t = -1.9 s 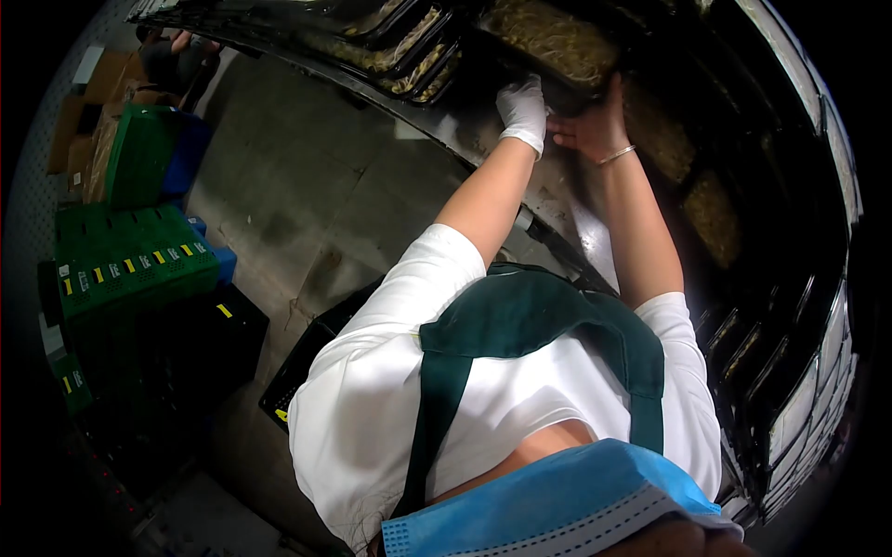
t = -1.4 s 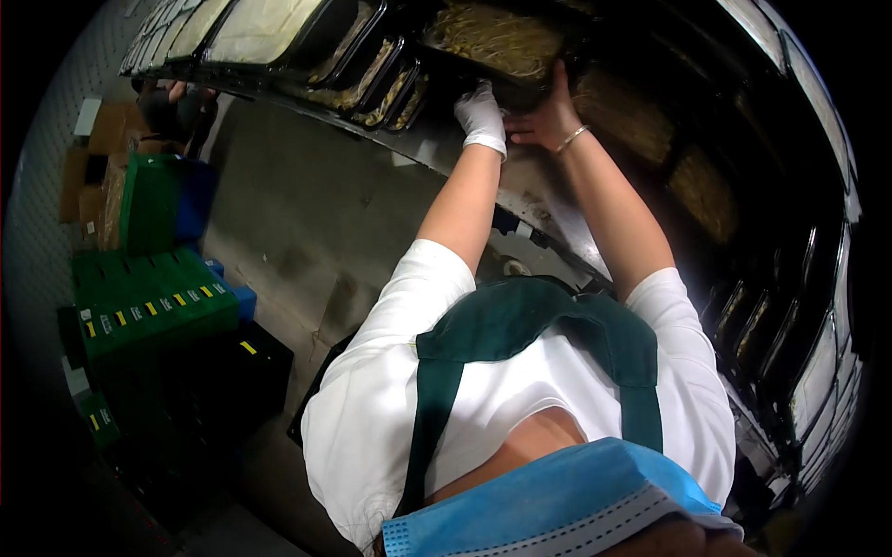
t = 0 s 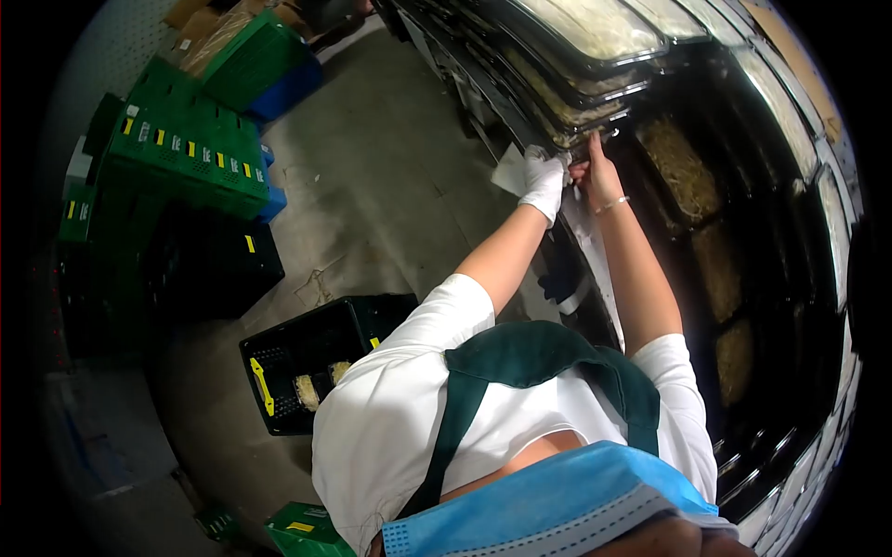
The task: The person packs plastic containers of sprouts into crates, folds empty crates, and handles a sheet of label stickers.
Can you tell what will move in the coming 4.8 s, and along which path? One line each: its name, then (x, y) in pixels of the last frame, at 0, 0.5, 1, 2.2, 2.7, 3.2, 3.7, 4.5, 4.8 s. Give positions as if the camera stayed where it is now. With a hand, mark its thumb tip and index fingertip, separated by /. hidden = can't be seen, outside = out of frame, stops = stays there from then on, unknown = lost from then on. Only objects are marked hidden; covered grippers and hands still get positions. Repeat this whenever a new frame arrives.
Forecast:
black tray of sprouts: (341, 373) (341, 373) (341, 373) (341, 373) (342, 377) (294, 376) (431, 306) (680, 165) (692, 165)
black tray of sprouts: hidden hidden hidden hidden (368, 325) (299, 331) (681, 207) (705, 272) (728, 272)
left hand: (570, 150)/(553, 151) (569, 148)/(554, 145) (627, 82)/(611, 47) (337, 396)/(336, 397) (327, 361)/(320, 351) (286, 387)/(284, 382) (385, 319)/(396, 292) (619, 196)/(627, 205) (677, 139)/(670, 160)
right hand: (592, 131)/(571, 161) (590, 126)/(568, 148) (665, 206)/(647, 200) (397, 320)/(400, 319) (381, 331)/(365, 336) (310, 345)/(298, 306) (667, 249)/(741, 242) (728, 344)/(731, 345) (737, 331)/(743, 325)

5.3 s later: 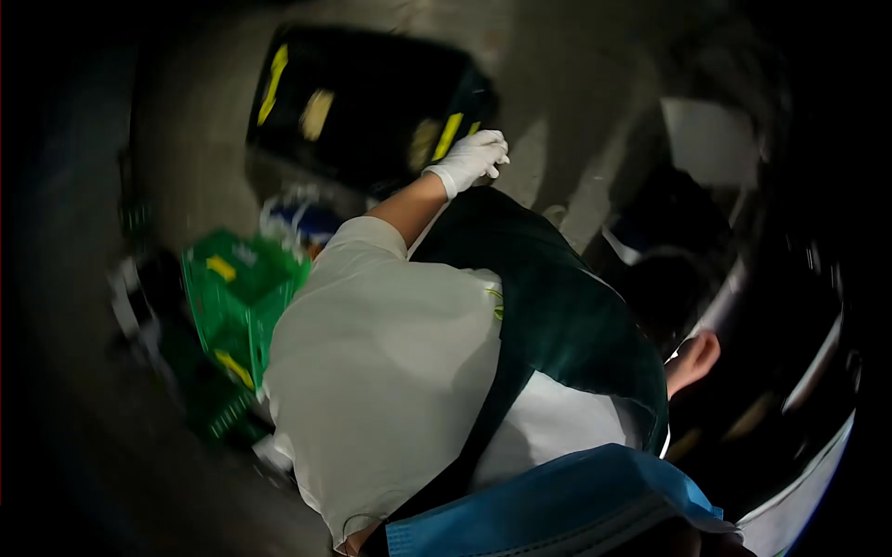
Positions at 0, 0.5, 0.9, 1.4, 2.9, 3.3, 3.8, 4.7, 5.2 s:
black tray of sprouts: (422, 142) (414, 143) (404, 114) (679, 369) hidden hidden hidden hidden hidden
black tray of sprouts: hidden (396, 137) (399, 129) (411, 98) hidden hidden hidden hidden hidden
black tray of sprouts: (346, 127) (346, 127) (346, 127) (346, 127) (346, 127) (346, 127) (384, 128) (493, 119) (695, 471)
black tray of sprouts: (316, 114) (316, 114) (316, 114) (316, 114) (316, 114) (316, 114) (316, 114) (350, 108) (547, 51)
left hand: (512, 152)/(510, 149) (381, 137)/(363, 115) (398, 127)/(378, 106) (423, 105)/(382, 71) (702, 333)/(720, 323) (341, 123)/(341, 125) (388, 117)/(362, 98) (339, 95)/(334, 98) (516, 71)/(523, 67)
right hand: (698, 334)/(699, 331) (422, 119)/(422, 109) (407, 117)/(408, 111) (663, 414)/(662, 426) (746, 444)/(739, 473) (449, 112)/(448, 93) (413, 129)/(413, 117) (509, 95)/(508, 92) (665, 499)/(669, 500)

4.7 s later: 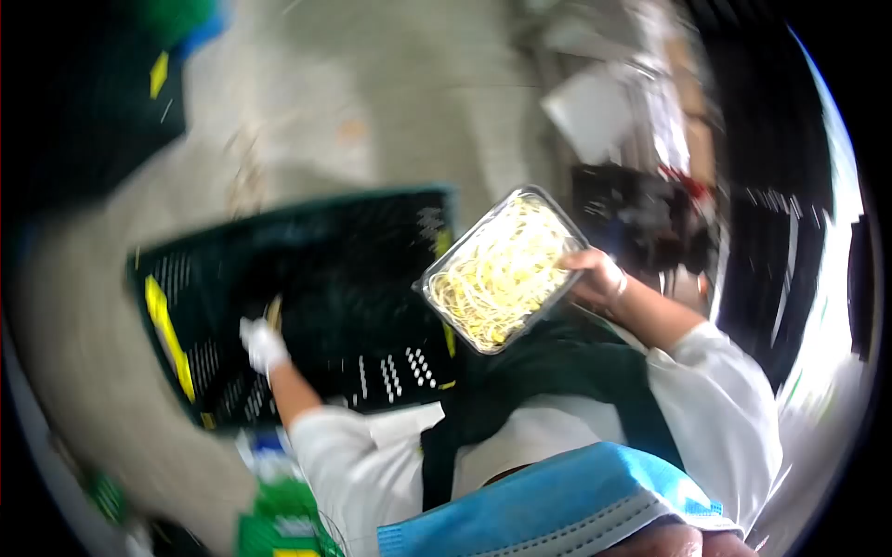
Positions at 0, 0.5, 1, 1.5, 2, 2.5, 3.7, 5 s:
black tray of sprouts: (502, 269) (767, 379) (761, 365) hidden hidden hidden hidden hidden
black tray of sprouts: (269, 317) (724, 275) (823, 303) hidden hidden hidden hidden hidden
dark green crate with yellow handles: (307, 306) (307, 306) (307, 306) (307, 306) (307, 306) (390, 314) (492, 184) (484, 220)
dark green crate with yellow handles: hidden hidden hidden hidden hidden hidden (292, 294) (337, 258)
left hand: (261, 322)/(253, 324) (709, 314)/(689, 288) (822, 271)/(818, 265) (781, 291)/(776, 293) (431, 440)/(417, 443) (436, 463)/(441, 463) (259, 381)/(264, 389) (223, 339)/(225, 343)
right hand: (568, 260)/(541, 246) (764, 407)/(763, 402) (757, 386)/(749, 378) (748, 380)/(747, 370) (551, 313)/(545, 291) (539, 219)/(547, 231) (537, 242)/(544, 215) (439, 255)/(459, 243)

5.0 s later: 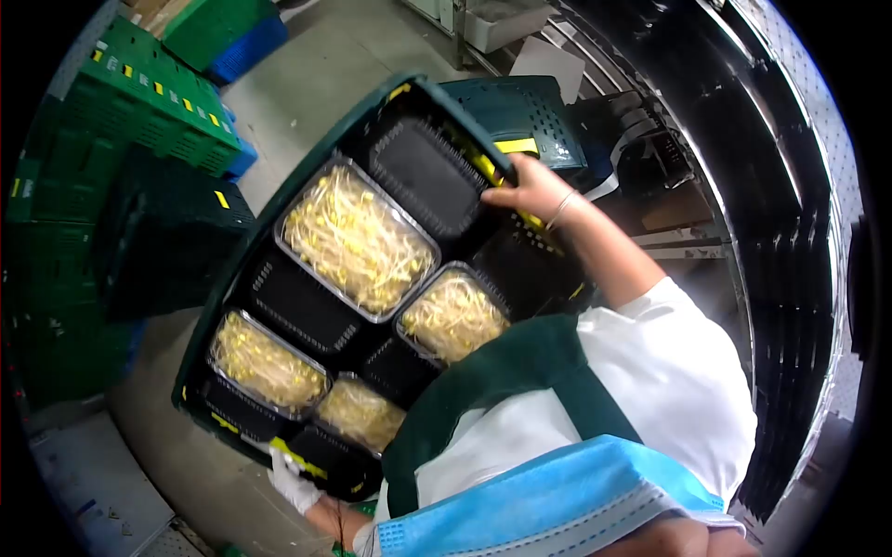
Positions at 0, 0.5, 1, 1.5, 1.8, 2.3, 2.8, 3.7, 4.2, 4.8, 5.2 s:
dark green crate with yellow handles: (369, 292) (358, 330) (375, 331) (417, 325) stops
black tray of sprouts: (457, 317) (457, 317) (459, 282) (681, 169) (684, 122) hidden hidden hidden hidden hidden hidden
black tray of sprouts: (362, 414) (362, 414) (362, 414) (369, 388) (352, 371) (423, 403) (609, 255) (589, 240) stops
black tray of sprouts: (523, 265) (523, 265) (523, 265) (523, 265) (523, 265) (523, 265) (523, 265) (532, 329) (697, 323) (727, 290) (732, 335)
black tray of sprouts: (355, 237) (355, 237) (355, 237) (355, 237) (355, 237) (355, 237) (355, 237) (355, 237) (355, 237) (402, 213) (512, 242)
left hand: (273, 448)/(278, 453) (252, 393)/(255, 397) (257, 380)/(238, 376) (384, 389)/(339, 365) (336, 365)/(316, 359) (409, 441)/(400, 410) (571, 334)/(568, 312) (484, 362)/(476, 336) (685, 359)/(678, 347) (453, 281)/(463, 249) (575, 354)/(590, 340)
right hand: (486, 201)/(503, 176) (497, 226)/(522, 206) (453, 297)/(462, 267) (749, 303)/(744, 302) (735, 211)/(731, 211) (602, 398)/(599, 356) (622, 283)/(604, 278) (544, 349)/(569, 301) (707, 358)/(710, 336) (733, 306)/(740, 300) (586, 342)/(580, 301)

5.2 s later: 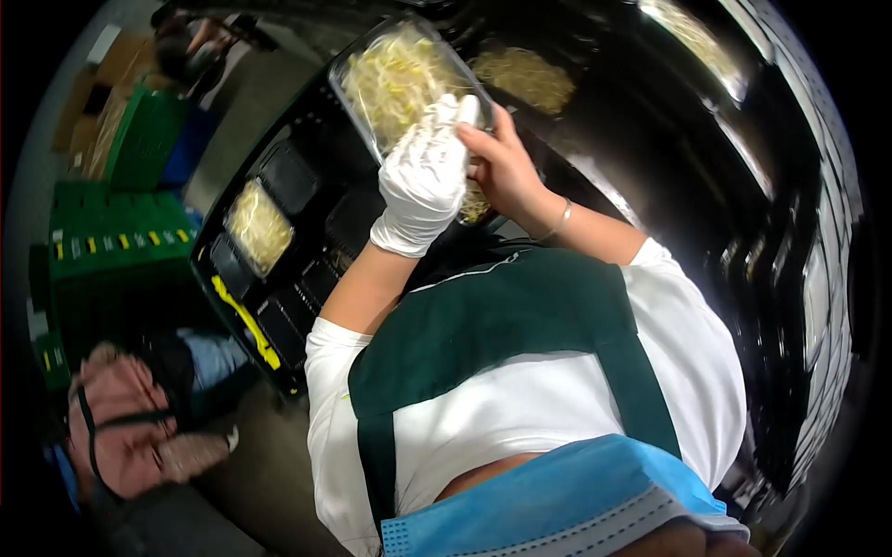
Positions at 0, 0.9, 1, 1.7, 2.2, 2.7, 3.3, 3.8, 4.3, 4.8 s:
black tray of sprouts: (407, 93) (742, 42) hidden hidden hidden hidden hidden hidden hidden hidden
black tray of sprouts: (388, 91) (388, 91) (388, 91) (403, 124) (638, 153) (621, 123) stops
black tray of sprouts: (370, 239) (370, 239) (370, 239) (370, 239) (370, 239) (370, 239) (348, 236) (569, 165) (786, 175) (787, 155)
left hand: (466, 150)/(464, 120) (348, 163)/(306, 138) (315, 181)/(264, 177) (322, 165)/(310, 148) (584, 131)/(578, 129) (331, 195)/(282, 183) (343, 245)/(326, 223) (463, 141)/(478, 118) (721, 82)/(749, 48) (700, 37)/(730, 20)
right hand: (468, 128)/(473, 104) (772, 60)/(789, 74) unknown

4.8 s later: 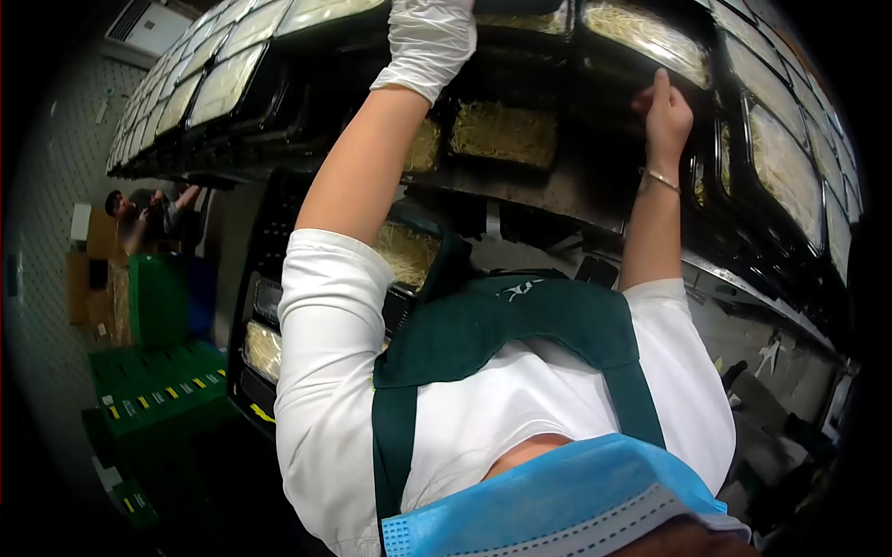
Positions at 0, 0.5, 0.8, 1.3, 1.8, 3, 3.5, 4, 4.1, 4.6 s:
black tray of sprouts: (648, 45) (633, 49) (622, 53) (596, 62) hidden hidden hidden hidden hidden hidden
black tray of sprouts: (263, 352) (263, 352) (268, 360) (342, 310) (666, 24) hidden hidden hidden hidden hidden
black tray of sprouts: (323, 221) (323, 221) (323, 221) (323, 221) (323, 221) (315, 229) (385, 123) (333, 159) (333, 159) hidden
black tray of sprouts: (271, 307) (271, 307) (271, 307) (271, 307) (271, 307) (271, 307) (284, 286) (294, 231) (327, 195) (370, 120)
left hand: (469, 12)/outside (292, 397)/(268, 400) (295, 366)/(269, 361) (366, 372)/(370, 359) (466, 246)/(464, 192) (356, 377)/(339, 365) (298, 266)/(258, 295) (275, 271)/(271, 239) (308, 228)/(292, 195) (339, 155)/(366, 158)
right hand: (661, 71)/(647, 89) (429, 128)/(428, 124) (317, 365)/(311, 352) (408, 246)/(396, 263) (686, 48)/(705, 58) (326, 220)/(335, 216) (428, 96)/(435, 95) (370, 205)/(350, 217) (382, 165)/(364, 179) (433, 66)/(438, 66)

